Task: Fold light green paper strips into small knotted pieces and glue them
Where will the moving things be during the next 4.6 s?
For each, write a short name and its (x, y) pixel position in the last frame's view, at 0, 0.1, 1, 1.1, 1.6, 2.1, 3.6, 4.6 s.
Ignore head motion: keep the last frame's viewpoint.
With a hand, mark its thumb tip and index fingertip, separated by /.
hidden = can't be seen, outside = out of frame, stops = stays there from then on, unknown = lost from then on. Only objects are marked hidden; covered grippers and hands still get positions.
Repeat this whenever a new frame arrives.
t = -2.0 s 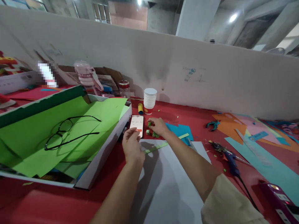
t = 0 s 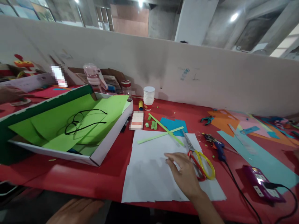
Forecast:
light green paper strip: (162, 135) (162, 135) (166, 134) (167, 134) (170, 132) (169, 113) (134, 123) (133, 124)
light green paper strip: (166, 129) (166, 129) (166, 129) (166, 129) (166, 125) (192, 97) (179, 113) (176, 114)
right hand: (168, 161)/(164, 154) (164, 160)/(160, 162) (195, 158)/(192, 151) (195, 158)/(191, 152) (180, 137)/(180, 135) (188, 124)/(189, 125) (169, 133)/(169, 136) (169, 133)/(167, 135)

